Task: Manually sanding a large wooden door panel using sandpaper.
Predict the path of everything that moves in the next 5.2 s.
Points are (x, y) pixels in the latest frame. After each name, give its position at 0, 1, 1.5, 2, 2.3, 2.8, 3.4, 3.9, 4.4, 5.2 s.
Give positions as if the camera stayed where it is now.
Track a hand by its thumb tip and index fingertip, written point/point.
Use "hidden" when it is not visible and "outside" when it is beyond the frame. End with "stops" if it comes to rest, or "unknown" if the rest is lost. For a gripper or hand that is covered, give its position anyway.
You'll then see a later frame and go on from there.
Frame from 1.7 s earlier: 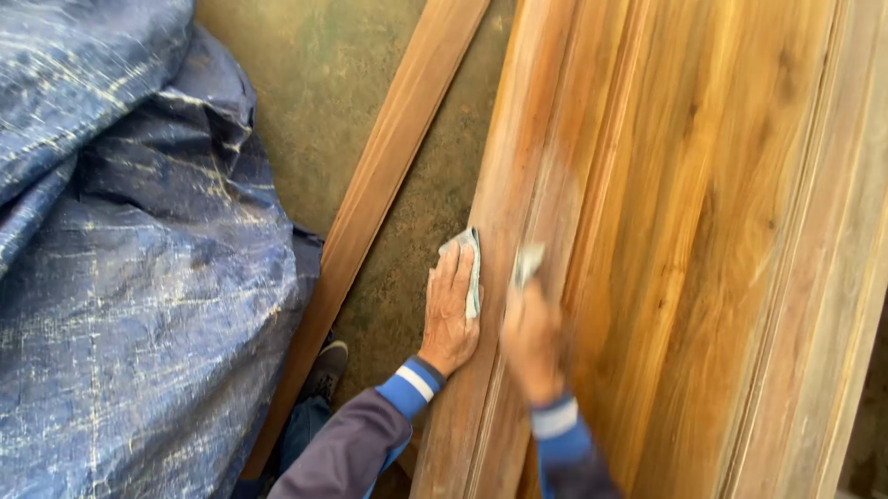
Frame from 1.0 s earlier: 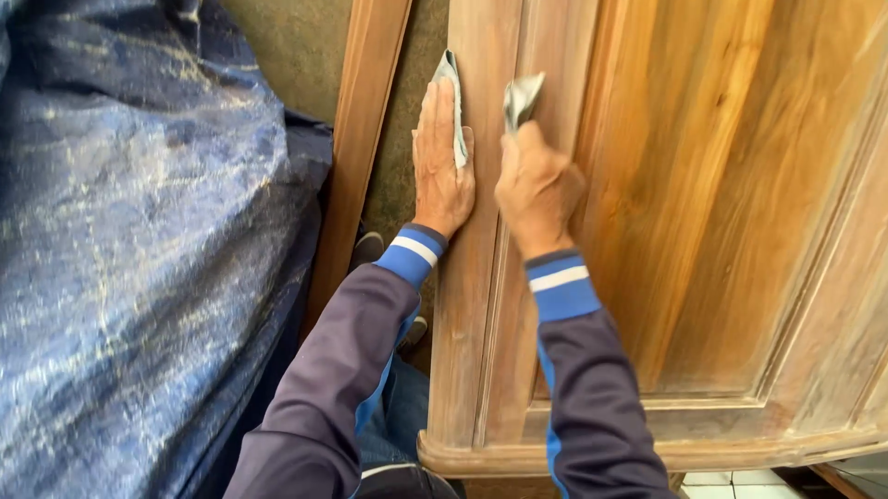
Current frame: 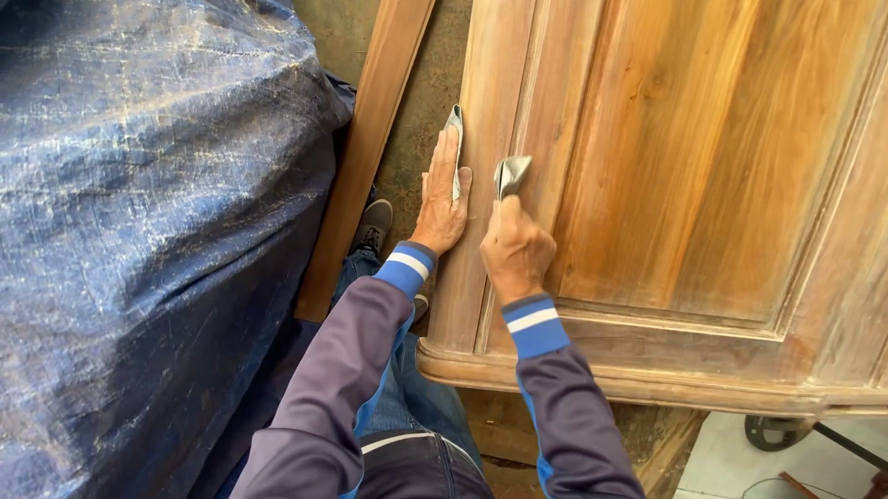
folded pale blue-gray sandpaper: (454, 146) (449, 186) (457, 189) (464, 157) outside outside (557, 67) (636, 61) outside (603, 174)
folded gray sandpaper: (511, 177) (540, 262) (524, 273) (494, 260) outside (559, 111) (601, 210) (708, 109) (777, 3) (637, 244)
left hand: (468, 170)/(454, 130) (462, 204)/(452, 164) (458, 218)/(463, 168) (487, 185)/(481, 132) outside (576, 31)/outside (552, 96)/(603, 34) (634, 99)/(681, 36) outside (605, 222)/(647, 159)
right hand: (498, 219)/(501, 234) (528, 287)/(556, 244) (541, 298)/(512, 265) (472, 269)/(469, 249) (547, 17)/outside (544, 118)/(544, 91) (592, 203)/(595, 185) (686, 125)/(702, 78) (756, 41)/outside (620, 250)/(609, 236)

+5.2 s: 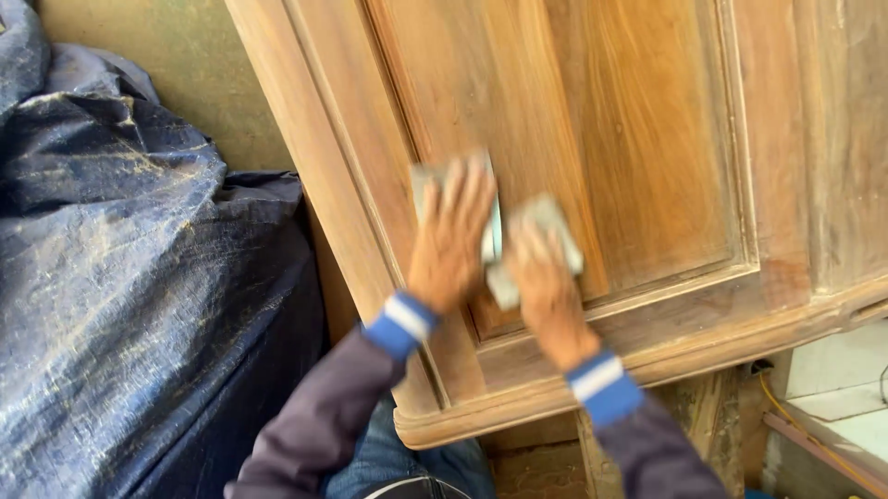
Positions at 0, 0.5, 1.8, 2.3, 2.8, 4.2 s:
folded pale blue-gray sandpaper: (458, 205) (364, 210) (367, 261) (411, 335) (404, 419) (405, 254)
folded gray sandpaper: (533, 249) (483, 201) (487, 195) (493, 334) (636, 367) (663, 358)
left hand: (486, 246)/(490, 173) (393, 237)/(383, 180) (397, 281)/(382, 230) (433, 362)/(431, 312) (434, 433)/(418, 398) (436, 294)/(427, 230)
right hand: (518, 263)/(502, 254) (485, 238)/(465, 220) (494, 227)/(465, 204) (492, 343)/(468, 327) (587, 381)/(573, 361) (627, 358)/(638, 335)

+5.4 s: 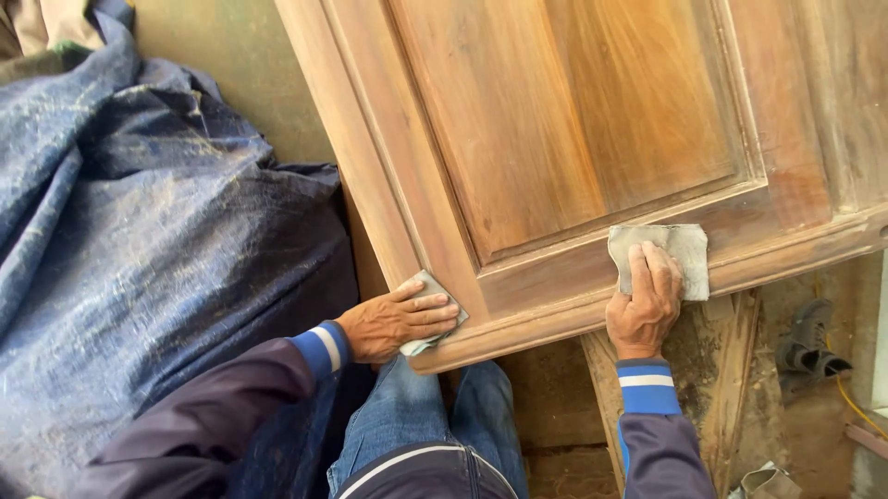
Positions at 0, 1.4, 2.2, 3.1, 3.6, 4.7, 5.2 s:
folded pale blue-gray sandpaper: (430, 312) (402, 283) (429, 303) (745, 210) (729, 210) (630, 246) (739, 210)
folded gray sandpaper: (659, 261) (722, 230) (574, 283) (885, 178) outside (863, 195) (863, 192)
left hand: (413, 345)/(461, 320) (397, 318)/(433, 277) (416, 336)/(458, 300) (717, 243)/(773, 227) (685, 250)/(747, 242) (607, 275)/(654, 268) (710, 256)/(768, 226)
right hand: (626, 267)/(632, 245) (674, 231)/(662, 246) (577, 297)/(574, 299) (859, 188)/(865, 184) (864, 188)/(870, 185) (830, 199)/(835, 196) (832, 201)/(834, 198)

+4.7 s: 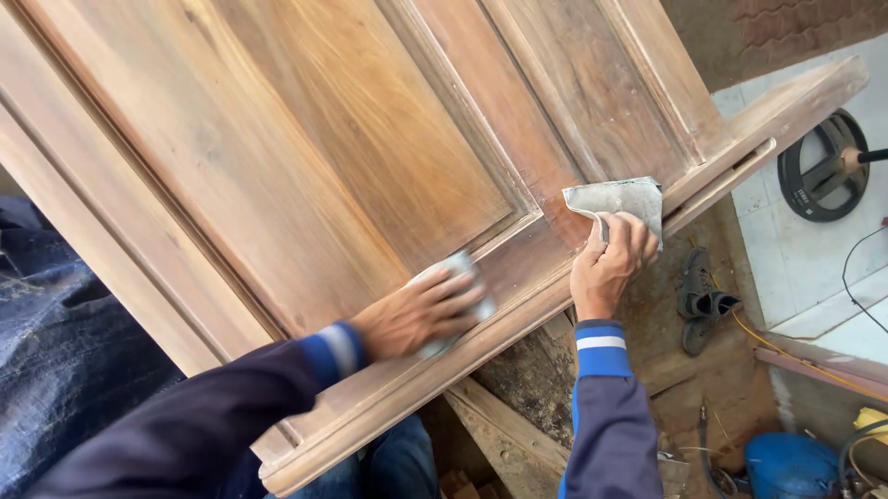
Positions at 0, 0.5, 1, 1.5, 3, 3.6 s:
folded pale blue-gray sandpaper: (451, 301) (532, 243) (532, 238) (385, 346) (324, 381) (389, 330)
folded gray sandpaper: (617, 209) (617, 206) (616, 207) (617, 201) (475, 317) (564, 273)
left hand: (437, 336)/(477, 316) (521, 292)/(559, 253) (530, 283)/(564, 250) (391, 379)/(426, 351) (298, 436)/(358, 385) (378, 360)/(420, 333)
right hand: (595, 218)/(599, 213) (596, 219)/(599, 215) (599, 218)/(601, 215) (601, 213)/(603, 213) (469, 340)/(475, 318) (542, 284)/(547, 271)

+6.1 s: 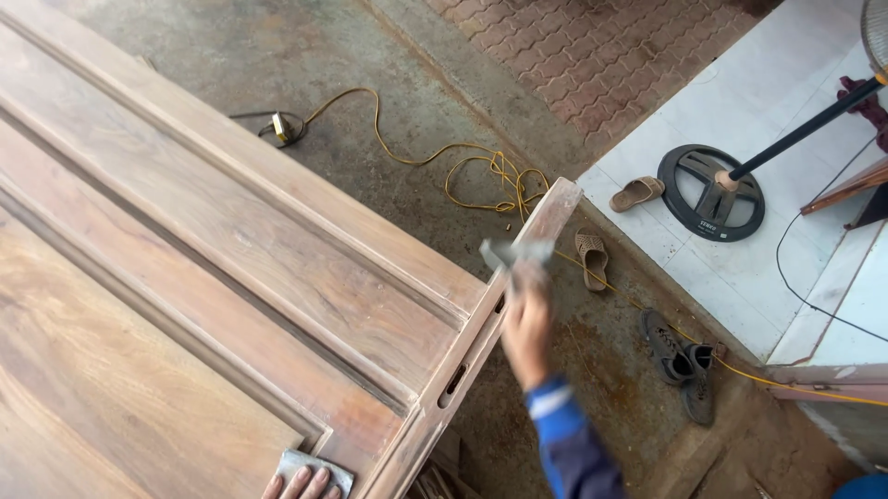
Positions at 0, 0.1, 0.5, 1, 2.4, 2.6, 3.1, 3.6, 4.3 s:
folded pale blue-gray sandpaper: hidden (313, 477) (312, 479) (314, 494) outside outside outside outside outside
folded gray sandpaper: (516, 261) (478, 339) (554, 258) (520, 327) outside outside outside outside outside
right hand: (513, 285)/(514, 264) (473, 354)/(476, 339) (506, 340)/(520, 319) (505, 342)/(492, 323) outside outside outside outside outside

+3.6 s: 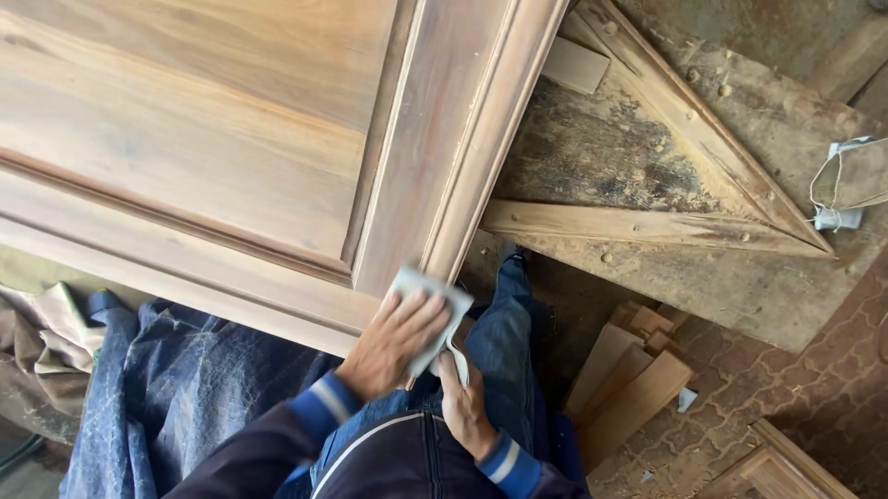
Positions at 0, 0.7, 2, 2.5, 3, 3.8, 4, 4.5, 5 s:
folded pale blue-gray sandpaper: (427, 315) (354, 415) (356, 423) (402, 430) (402, 396) (376, 361) (377, 364) (434, 303) (445, 236)
folded gray sandpaper: (458, 360) (470, 317) (388, 339) (398, 359) (418, 321) (440, 237) (432, 265) (484, 50) outside
left hand: (416, 363)/(447, 306) (381, 442)/(362, 401) (357, 435)/(355, 412) (406, 440)/(398, 419) (408, 406)/(399, 387) (408, 375)/(377, 354) (410, 378)/(378, 356) (467, 324)/(433, 291) (471, 277)/(460, 212)
right hand: (448, 348)/(442, 329) (489, 343)/(464, 322) (428, 362)/(409, 347) (441, 352)/(416, 357) (452, 307)/(427, 324) (470, 230)/(465, 249) (466, 255)/(459, 286) (500, 73)/(455, 79) outside

